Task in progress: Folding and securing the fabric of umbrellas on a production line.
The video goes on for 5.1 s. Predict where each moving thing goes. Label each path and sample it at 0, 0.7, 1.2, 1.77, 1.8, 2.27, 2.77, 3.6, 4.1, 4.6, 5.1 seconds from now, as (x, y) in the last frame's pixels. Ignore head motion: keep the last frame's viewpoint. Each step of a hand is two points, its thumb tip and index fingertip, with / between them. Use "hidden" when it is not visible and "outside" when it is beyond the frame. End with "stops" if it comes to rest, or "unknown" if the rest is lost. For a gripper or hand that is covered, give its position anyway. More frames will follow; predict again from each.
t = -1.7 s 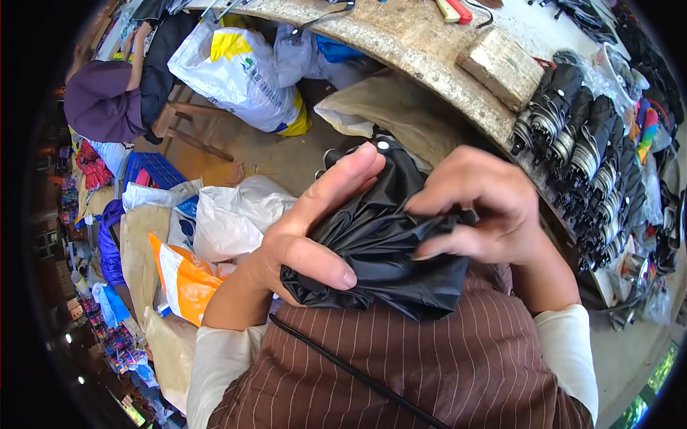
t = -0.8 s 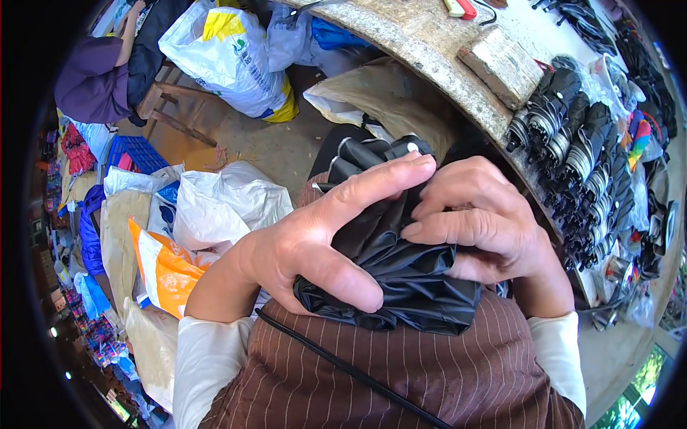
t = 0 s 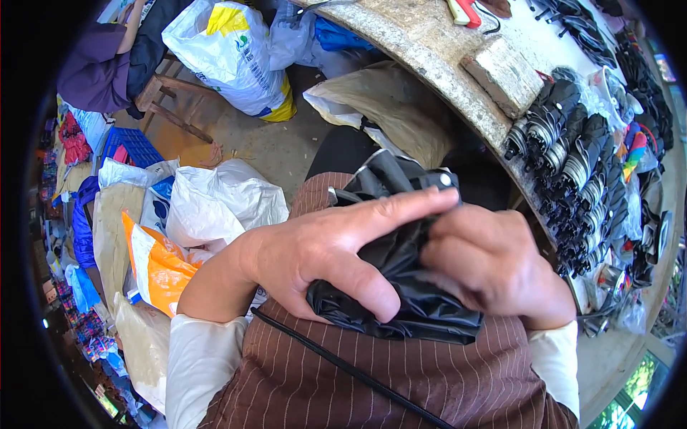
black folding umbrella with silver lining: (397, 257) (442, 211) (426, 71) (435, 106) (423, 84) (382, 74) (469, 42) (533, 130) (403, 97) (410, 166) (377, 44)
left hand: (373, 316)/(382, 316) (378, 238)/(418, 184) (471, 32)/outside (471, 55)/outside (447, 32)/outside (365, 18)/outside (502, 47)/outside unknown
right hand: (433, 267)/(434, 260) (505, 107)/(447, 7) (398, 142)/(382, 72) (430, 216)/(401, 137) (427, 214)/(401, 137) (416, 156)/(417, 114) (449, 152)/(448, 69) (424, 177)/(419, 118) (410, 178)/(413, 137) (454, 267)/(436, 216) (447, 146)/(439, 157)

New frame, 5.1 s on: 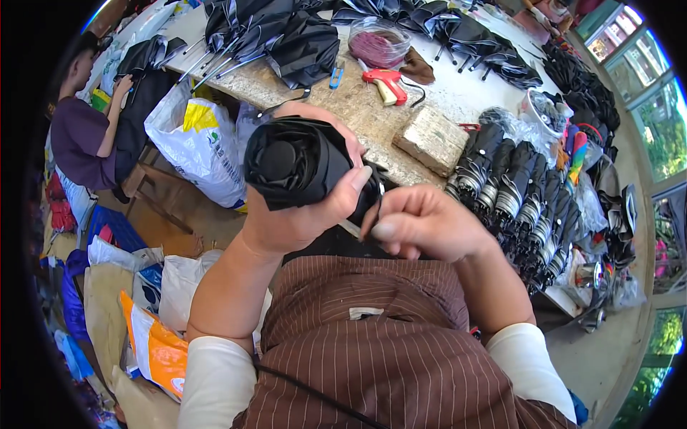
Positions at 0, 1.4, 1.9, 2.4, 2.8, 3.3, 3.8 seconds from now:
black folding umbrella with silver lining: (311, 169) (289, 190) (331, 203) (330, 203) (327, 206) (311, 181) (359, 107)
left hand: (346, 167)/(333, 129) (302, 200)/(291, 165) (236, 140)/(281, 133) (306, 156)/(320, 164) (321, 163)/(322, 168) (311, 145)/(313, 150) (375, 86)/(366, 86)
right hand: (371, 225)/(370, 233) (397, 187)/(389, 187) (347, 195)/(342, 178) (367, 187)/(365, 171) (360, 224)/(342, 206) (359, 239)/(338, 215) (419, 243)/(415, 212)

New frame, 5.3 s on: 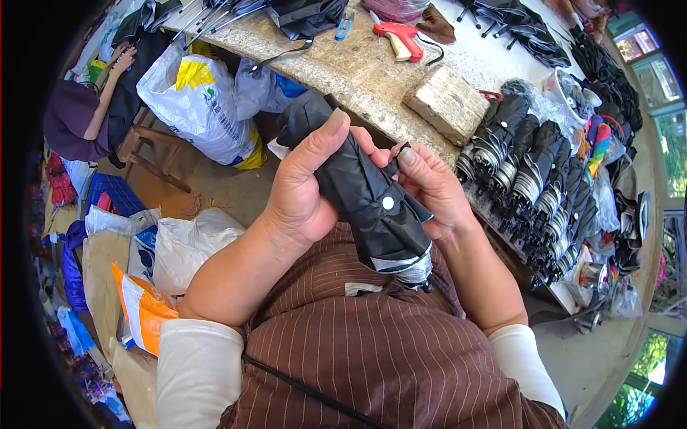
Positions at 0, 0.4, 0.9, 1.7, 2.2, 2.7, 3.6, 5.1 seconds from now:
black folding umbrella with silver lining: (363, 193) (358, 196) (357, 203) (351, 192) (362, 190) (366, 122) (522, 131) (518, 135)
left hand: (333, 118)/(357, 134) (335, 131)/(350, 136) (337, 137)/(354, 146) (348, 141)/(347, 150) (360, 141)/(358, 145) (374, 78)/(364, 33) outside/(332, 412) (362, 138)/(370, 125)
right hand: (397, 156)/(389, 152) (401, 156)/(392, 161) (401, 163)/(393, 173) (368, 215)/(367, 205) (391, 197)/(385, 162) (354, 185)/(370, 139) (504, 148)/(516, 122) (439, 152)/(438, 121)

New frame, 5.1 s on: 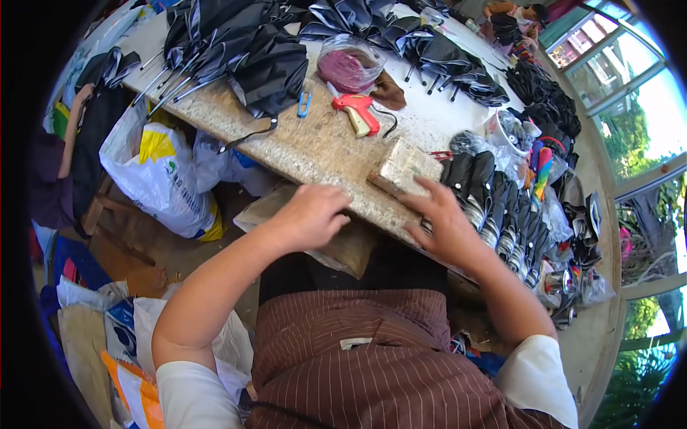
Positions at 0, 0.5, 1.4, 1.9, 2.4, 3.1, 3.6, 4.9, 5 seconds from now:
black folding umbrella with silver lining: (481, 86) (481, 86) (493, 72) (516, 38) (287, 157) (376, 214) (395, 210) (389, 220) (395, 221)
left hand: (340, 220)/(344, 207) (313, 141)/(304, 124) (309, 140)/(306, 122) (235, 127)/(275, 103) (273, 167)/(285, 151) (317, 224)/(348, 208) (321, 287)/(325, 286) (274, 241)/(268, 212) (332, 269)/(312, 240)
right hand: (410, 226)/(406, 198) (444, 107)/(448, 115) (506, 64)/(502, 59) (528, 135)/(504, 119) (370, 258)/(337, 259) (400, 234)/(378, 212) (415, 228)/(394, 219) (398, 251)/(395, 251) (396, 248)/(395, 249)

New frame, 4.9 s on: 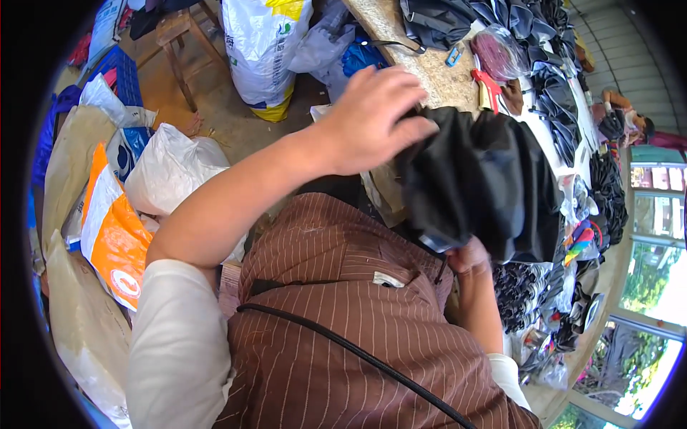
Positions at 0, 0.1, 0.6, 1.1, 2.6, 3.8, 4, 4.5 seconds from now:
black folding umbrella with silver lining: (478, 182) (478, 188) (484, 133) (475, 149) (537, 188) (488, 171) (480, 164) (486, 168)
left hand: (428, 117)/(418, 98) (450, 176)/(430, 148) (410, 128)/(412, 107) (436, 116)/(425, 93) (554, 178)/(549, 123) (440, 173)/(431, 165) (435, 138)/(431, 137) (427, 110)/(423, 109)
right hand: (461, 216)/(457, 215) (460, 212)/(458, 212) (444, 179)/(450, 191) (452, 189)/(449, 195) (506, 155)/(511, 128) (458, 203)/(447, 194) (459, 206)/(451, 198) (475, 208)/(469, 206)

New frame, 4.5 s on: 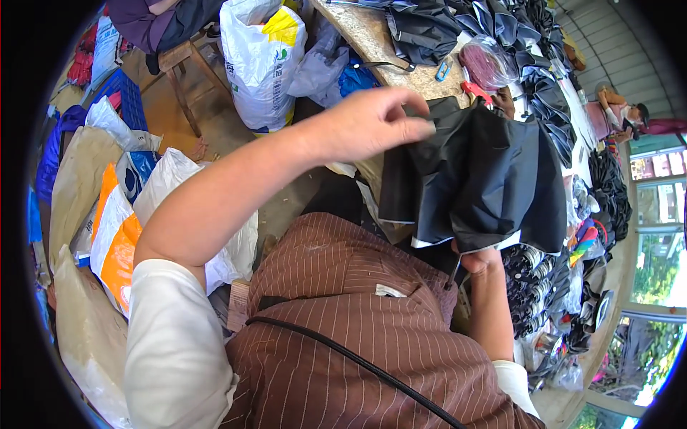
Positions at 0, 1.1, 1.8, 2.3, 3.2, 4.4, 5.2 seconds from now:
black folding umbrella with silver lining: (478, 177) (462, 136) (461, 158) (453, 166) (426, 199) (373, 141) (416, 160)
left hand: (414, 127)/(411, 126) (404, 267)/(414, 264) (405, 158)/(406, 153) (435, 96)/(414, 100) (444, 93)/(427, 96) (326, 124)/(356, 105) (394, 175)/(399, 135)
right hand: (473, 217)/(467, 216) (454, 189)/(451, 186) (450, 193)/(445, 182) (454, 188)/(460, 164) (434, 199)/(435, 189) (396, 208)/(400, 195) (451, 222)/(468, 203)

